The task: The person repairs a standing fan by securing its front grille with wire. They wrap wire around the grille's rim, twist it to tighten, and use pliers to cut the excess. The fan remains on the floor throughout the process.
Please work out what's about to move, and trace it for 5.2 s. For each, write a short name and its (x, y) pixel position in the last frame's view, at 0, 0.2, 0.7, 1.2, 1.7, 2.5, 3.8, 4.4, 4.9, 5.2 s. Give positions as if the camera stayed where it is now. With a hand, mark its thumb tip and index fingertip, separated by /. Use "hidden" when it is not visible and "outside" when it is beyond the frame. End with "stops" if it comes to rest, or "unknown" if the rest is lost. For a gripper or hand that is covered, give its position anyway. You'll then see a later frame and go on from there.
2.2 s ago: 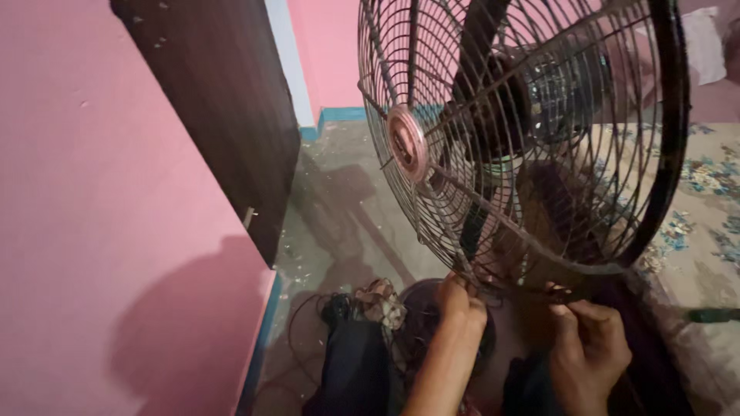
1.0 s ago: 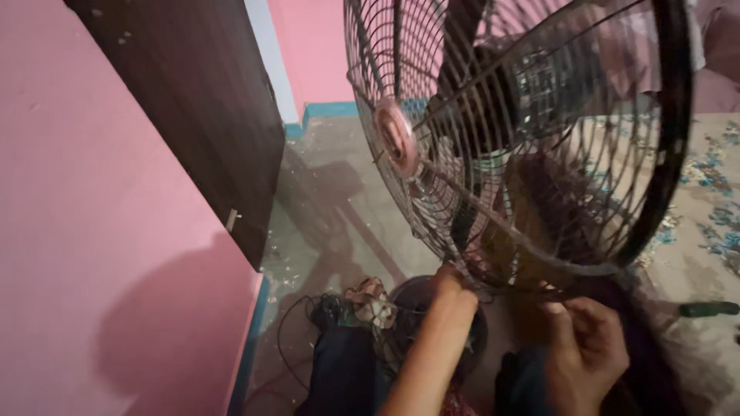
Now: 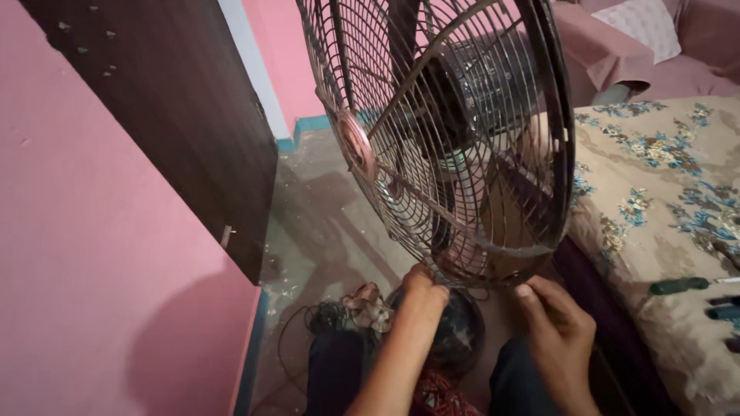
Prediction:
black standing fan with wire grille: (451, 121) (441, 120) (438, 119) (436, 123) (438, 126) (441, 127) (428, 127) (427, 132) (430, 132) (433, 132)
thin tie wire: (506, 288) (501, 285) (498, 285) (495, 292) (486, 296) (492, 292) (476, 292) (479, 289) stops
left hand: (430, 261)/(433, 253) (426, 261)/(429, 254) (426, 259)/(438, 245) (430, 260)/(442, 247) (424, 263)/(435, 251) (424, 256)/(434, 248) (403, 256)/(408, 252) (410, 259)/(415, 255) (410, 261)/(418, 251) (418, 263)/(427, 248)
right hand: (523, 293)/(525, 281) (522, 288)/(522, 281) (523, 286)/(522, 276) (520, 290)/(527, 281) (508, 297)/(517, 287) (503, 296)/(506, 286) (492, 298)/(502, 292) (493, 291)/(499, 286) (484, 293)/(487, 283) (491, 291)/(500, 283)

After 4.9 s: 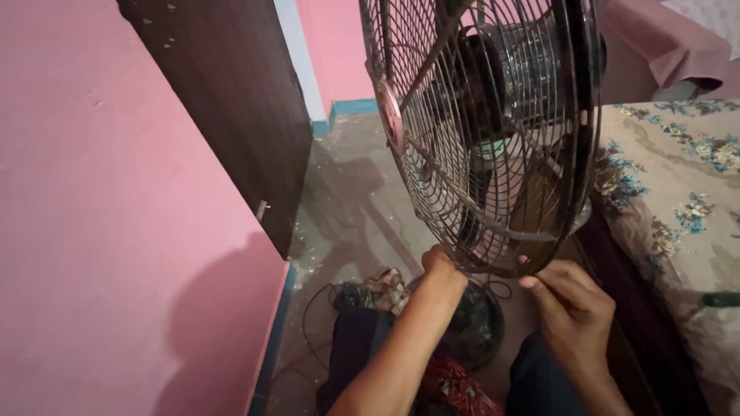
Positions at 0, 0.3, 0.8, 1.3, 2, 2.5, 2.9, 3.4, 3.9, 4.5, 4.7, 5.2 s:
left hand: (443, 246)/(452, 238) (451, 249)/(463, 235) (452, 251)/(463, 240) (454, 249)/(464, 242) (478, 305)/(477, 300) (514, 292)/(511, 283) (512, 294)/(511, 281) (505, 293)/(513, 276) (512, 289)/(514, 275) (501, 283)/(502, 270) (505, 286)/(505, 274) (502, 281)/(505, 278)
right hand: (525, 279)/(529, 270) (533, 278)/(543, 271) (535, 281)/(546, 275) (535, 277)/(547, 274) (526, 281)/(539, 275) (529, 288)/(541, 275) (519, 300)/(528, 291) (521, 295)/(528, 287) (533, 284)/(530, 278) (525, 276)/(539, 262) (533, 283)/(539, 263) (536, 287)/(538, 268)

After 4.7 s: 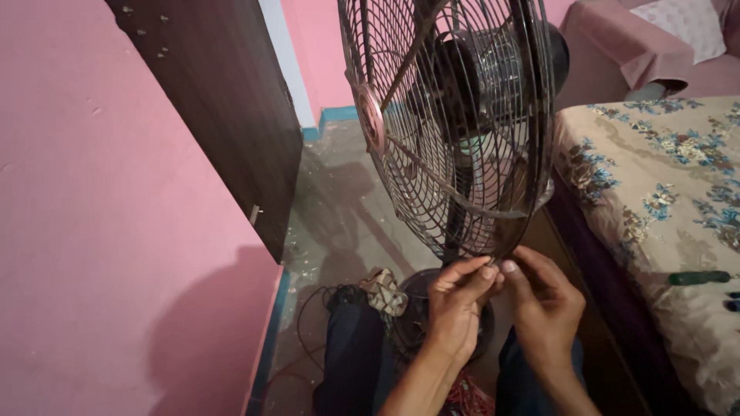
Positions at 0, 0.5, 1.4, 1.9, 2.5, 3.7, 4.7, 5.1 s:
thin tie wire: (495, 261) (502, 264) (499, 265) (502, 263) (505, 262) (511, 268) (510, 263) (508, 261)
left hand: (486, 273)/(486, 262) (483, 268)/(486, 265) (488, 270)/(492, 270) (489, 268)/(494, 271) (492, 266)/(498, 269) (499, 266)/(504, 268) stops
right hand: (511, 267)/(516, 249) (514, 271)/(515, 254) (510, 270)/(515, 256) (516, 264)/(524, 252) (517, 266)/(522, 258) (524, 275)/(520, 258) (521, 259)/(512, 253) (515, 286)/(525, 259)

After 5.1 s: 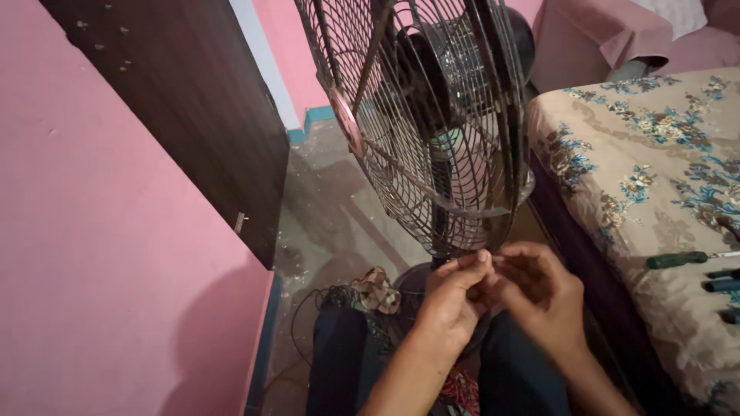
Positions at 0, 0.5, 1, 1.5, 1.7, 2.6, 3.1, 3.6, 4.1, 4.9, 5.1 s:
right hand: (498, 279)/(506, 251) (494, 280)/(498, 259) (495, 281)/(499, 262) (496, 274)/(501, 260) (502, 272)/(506, 260) (503, 259)/(502, 244) (499, 257)/(495, 246) (503, 260)/(497, 251) (500, 257)/(496, 248) (495, 256)/(491, 244) (504, 248)/(496, 239)

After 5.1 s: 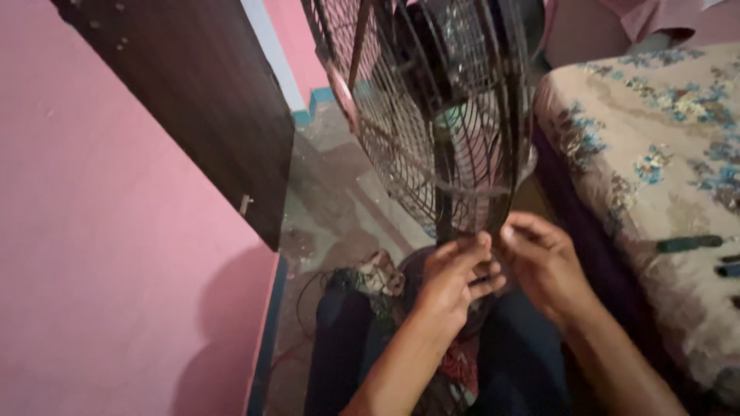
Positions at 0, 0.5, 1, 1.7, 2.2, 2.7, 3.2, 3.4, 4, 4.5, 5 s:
black standing fan with wire grille: (431, 87) (429, 92) (432, 92) (426, 92) (428, 91) (428, 91) (427, 90) (426, 92) (426, 91) (423, 84) (398, 95)
thin tie wire: (496, 235) (492, 234) (493, 238) (486, 237) (486, 240) (488, 237) (488, 239) (483, 242) (460, 239) (442, 234) (427, 249)
left hand: (484, 239)/(483, 247) (485, 236)/(488, 251) (484, 239)/(490, 248) (478, 239)/(484, 249) (478, 240)/(485, 250) (479, 237)/(485, 252) (470, 252)/(469, 263) (454, 253)/(434, 242) (451, 236)/(428, 227) (436, 231)/(410, 221) (424, 251)/(400, 233)
right hand: (511, 231)/(502, 221) (505, 229)/(494, 221) (519, 216)/(500, 238) (507, 242)/(497, 228) (500, 242)/(493, 231) (503, 239)/(494, 227) (500, 238)/(490, 224) (493, 245)/(486, 230) (473, 245)/(478, 232) (459, 238)/(468, 228) (442, 253)/(455, 241)

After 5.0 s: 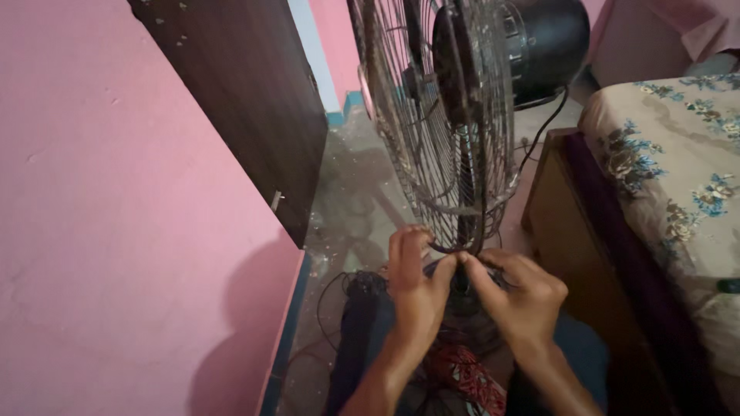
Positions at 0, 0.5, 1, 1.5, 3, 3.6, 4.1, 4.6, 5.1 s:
black standing fan with wire grille: (445, 98) (445, 98) (430, 101) stops
pliers with orange and blue handles: outside outside outside outside (611, 265) (545, 268) (533, 245) stops
left hand: (453, 255)/(431, 235) (464, 268)/(459, 261) (637, 253)/(644, 239) outside (574, 272)/(571, 267) (504, 286)/(509, 274) (453, 269)/(441, 256) stops
right hand: (472, 259)/(487, 249) (478, 261)/(485, 252) (649, 257)/(654, 244) outside (605, 294)/(597, 287) (561, 297)/(546, 263) (579, 268)/(562, 238) (581, 260)/(559, 230) (567, 264)/(566, 234)

